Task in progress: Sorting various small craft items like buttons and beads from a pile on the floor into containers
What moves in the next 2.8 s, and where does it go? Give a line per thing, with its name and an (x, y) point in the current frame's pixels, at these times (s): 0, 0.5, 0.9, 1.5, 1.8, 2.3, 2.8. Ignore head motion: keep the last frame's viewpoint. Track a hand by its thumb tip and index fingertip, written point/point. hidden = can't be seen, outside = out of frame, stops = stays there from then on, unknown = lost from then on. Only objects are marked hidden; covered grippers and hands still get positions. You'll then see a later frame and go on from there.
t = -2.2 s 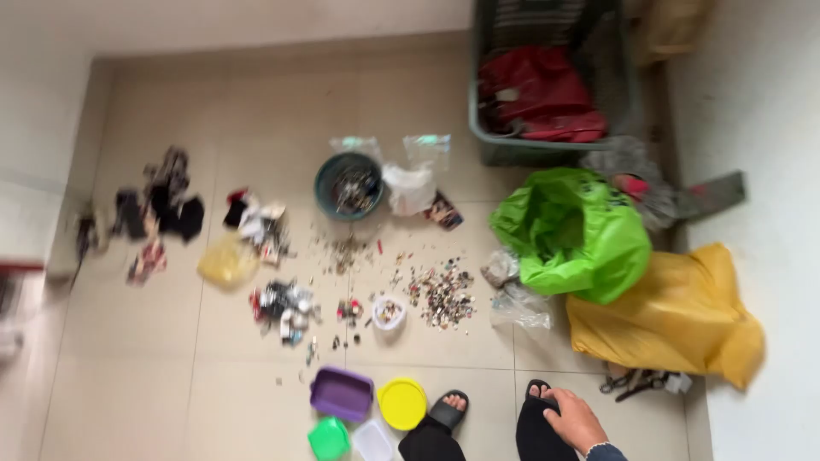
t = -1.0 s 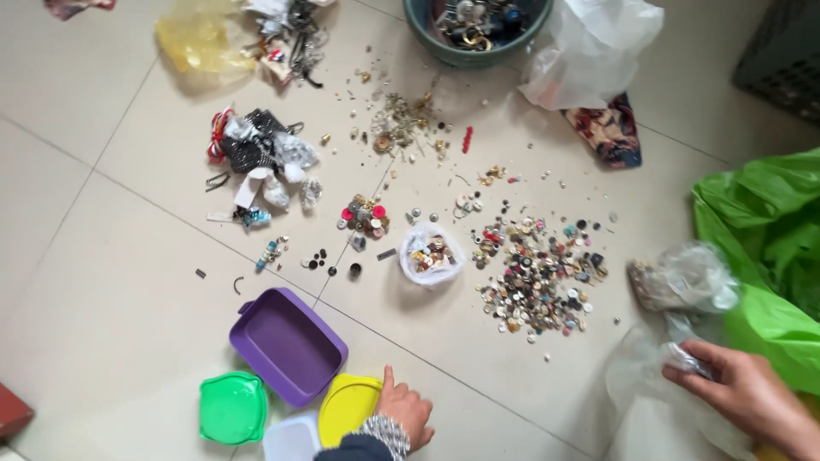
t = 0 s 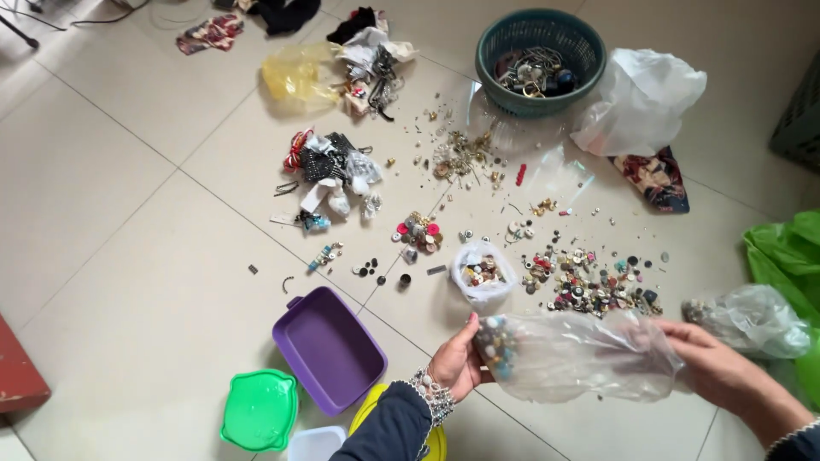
clear plastic bag of beads: (577, 357) (563, 353) (557, 357) (514, 386) (527, 383) (506, 379) (566, 402)
left hand: (472, 314)/(505, 328) (471, 318)/(500, 330) (466, 315)/(495, 327) (516, 354)/(500, 322) (517, 367)/(502, 351) (490, 336)/(489, 332) (486, 326)/(492, 328)
right hand: (647, 332)/(615, 332) (614, 343)/(589, 309) (612, 349)/(583, 312) (530, 431)/(526, 357) (550, 382)/(547, 359) (547, 385)/(533, 342) (605, 385)/(576, 358)

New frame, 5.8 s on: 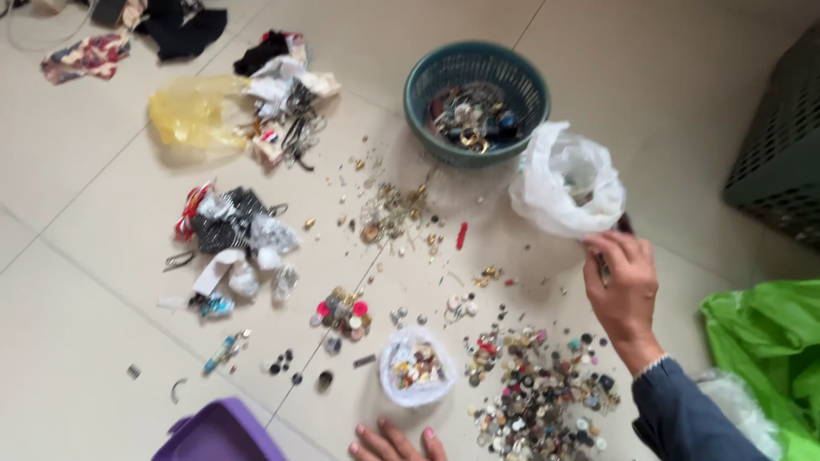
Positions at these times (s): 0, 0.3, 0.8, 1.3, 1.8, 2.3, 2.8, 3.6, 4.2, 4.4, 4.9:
small translucent plastic bag: (416, 366) (416, 366) (414, 357) (397, 351) (396, 397) (408, 421) (414, 451) (453, 425) (380, 435) (374, 430) (426, 452)
handful of assorted buttons: (416, 365) (416, 365) (415, 359) (403, 357) (398, 416) (394, 416) (422, 452) (435, 437) (443, 428) (450, 428) (467, 428)
left hand: (426, 429)/(382, 422) (423, 423)/(371, 416) (418, 424)/(369, 417) (411, 435)/(371, 419) (363, 417)/(386, 392) (353, 442)/(380, 414) (367, 452)/(388, 430) outside/(448, 444) (341, 451)/(351, 441) (322, 458)/(331, 446) outside
right hand: (590, 255)/(589, 238) (459, 349)/(457, 332) (429, 355)/(435, 344) (394, 398)/(389, 363) (412, 442)/(402, 430) (459, 427)/(436, 416) outside/(457, 451) (453, 450)/(431, 431) (467, 423)/(446, 422) (472, 427)/(451, 426) (478, 425)/(462, 423)

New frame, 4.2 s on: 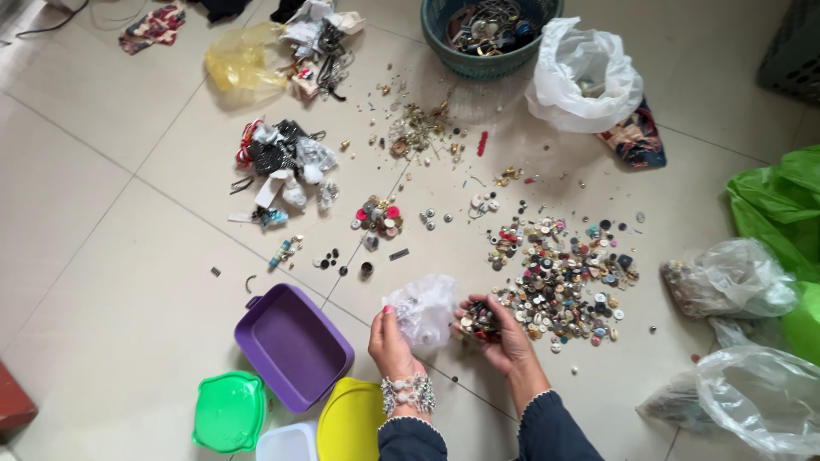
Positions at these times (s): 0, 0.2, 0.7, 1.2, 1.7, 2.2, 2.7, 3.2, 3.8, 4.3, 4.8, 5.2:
small translucent plastic bag: (422, 314) (415, 315) (451, 312) (420, 296) (417, 330) (429, 309) (425, 313) (378, 269) (225, 263) (207, 257) stops
translucent rectangular container: (287, 446) (287, 446) (287, 446) (287, 446) (287, 446) (287, 446) (287, 446) (287, 446) (287, 446) outside (290, 458) (443, 432)
translucent rectangular lid: (287, 446) (287, 446) (287, 446) (287, 446) (287, 446) (287, 446) (287, 446) (287, 446) (287, 446) outside (283, 460) (436, 433)
handful of assorted buttons: (479, 320) (483, 320) (499, 323) (499, 330) (498, 326) (503, 333) (503, 327) (503, 334) (483, 343) (471, 342) (486, 336) (498, 332)
left hand: (387, 310)/(395, 305) (373, 321)/(380, 315) (436, 308)/(437, 299) (395, 319)/(390, 314) (378, 332)/(392, 310) (399, 306)/(397, 299) (389, 296)/(388, 311) (359, 267)/(355, 266) (232, 303)/(214, 296) outside/(254, 435) outside/(257, 432) outside/(434, 379)
right hand: (493, 294)/(475, 296) (497, 296)/(480, 298) (504, 299)/(490, 299) (512, 301)/(495, 302) (513, 303)/(497, 303) (515, 309)/(498, 309) (520, 310)/(502, 309) (516, 307)/(499, 307) (493, 314)/(478, 318) (486, 314)/(466, 317) (503, 309)/(483, 311) (514, 303)/(492, 303)

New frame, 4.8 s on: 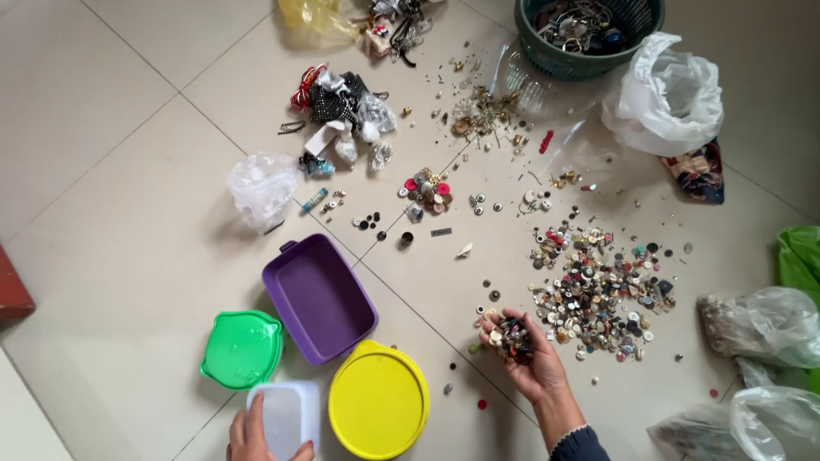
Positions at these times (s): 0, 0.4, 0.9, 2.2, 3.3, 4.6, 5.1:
translucent rectangular container: (286, 420) (462, 420) (487, 445) (483, 460) (441, 394) (473, 417) (473, 422)
translucent rectangular lid: (278, 421) (455, 421) (488, 445) (482, 460) (455, 388) (495, 424) (496, 428)
handful of assorted buttons: (507, 337) (524, 337) (513, 327) (486, 337) stops
left hand: (310, 443)/(259, 387) outside/(463, 366) (474, 451)/(503, 430) outside/(447, 449) (436, 387)/(436, 358) (480, 447)/(457, 353) (493, 443)/(459, 364)
right hand: (530, 315)/(508, 313) (544, 310)/(521, 306) (530, 308)/(512, 305) (481, 378)/(501, 390) (455, 418)/(460, 380) (506, 358)/(484, 349) (499, 338)/(491, 349)

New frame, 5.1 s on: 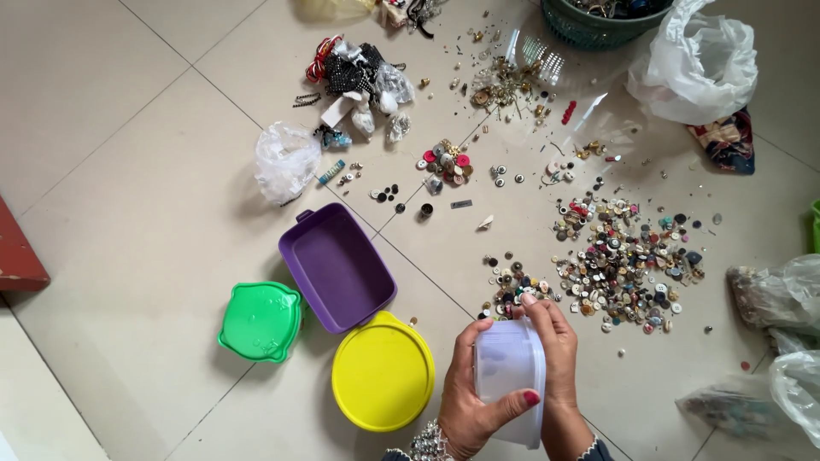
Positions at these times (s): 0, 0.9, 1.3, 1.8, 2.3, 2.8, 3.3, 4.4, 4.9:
translucent rectangular container: (506, 380) (451, 354) (380, 408) (408, 401) (440, 335) (448, 322) (453, 315) stops
translucent rectangular lid: (536, 380) (598, 421) (586, 390) stops
round yellow lidded container: (383, 375) (383, 375) (302, 409) (302, 415) (315, 386) stops
left hand: (532, 395)/(491, 323) (428, 341)/(426, 311) (333, 406)/(360, 373) (373, 400)/(389, 370) (414, 337)/(403, 313) (415, 334)/(407, 312) (422, 351)/(415, 319) (434, 357)/(416, 311) (436, 357)/(416, 312)
right hand: (532, 298)/(522, 310) (568, 356)/(581, 368) (496, 360)/(495, 345) (442, 348)/(430, 332) (494, 375)/(479, 359) (566, 314)/(566, 298) (564, 297)/(569, 288) (547, 291)/(548, 284) (545, 298)/(546, 290)

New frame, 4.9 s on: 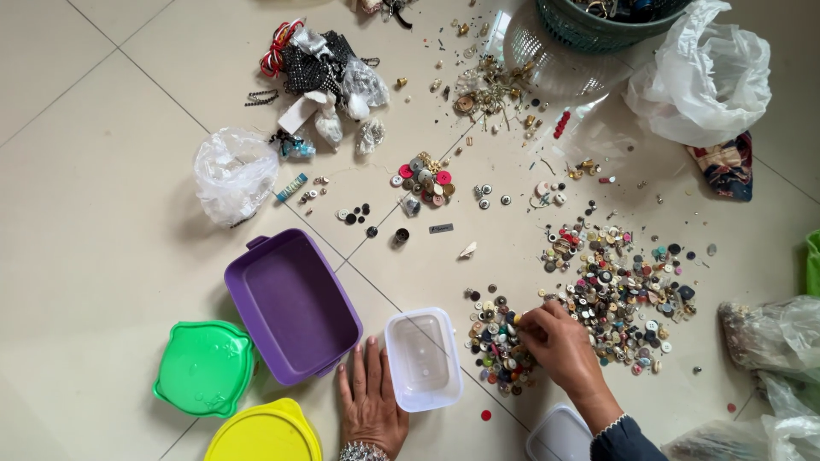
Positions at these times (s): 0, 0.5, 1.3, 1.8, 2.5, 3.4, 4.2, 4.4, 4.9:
handful of assorted buttons: (500, 342) (500, 342) (500, 342) (500, 342) (491, 331) (458, 347) (424, 362) stops
small metal hooks: hidden (539, 345) (537, 318) (508, 245) stops
right hand: (521, 333)/(523, 323) (536, 347)/(544, 345) (539, 322)/(539, 321) (524, 258)/(516, 241) (483, 340)/(480, 318) (432, 328)/(435, 330) (483, 356)/(475, 336) (554, 352)/(554, 323) (510, 370)/(520, 338)

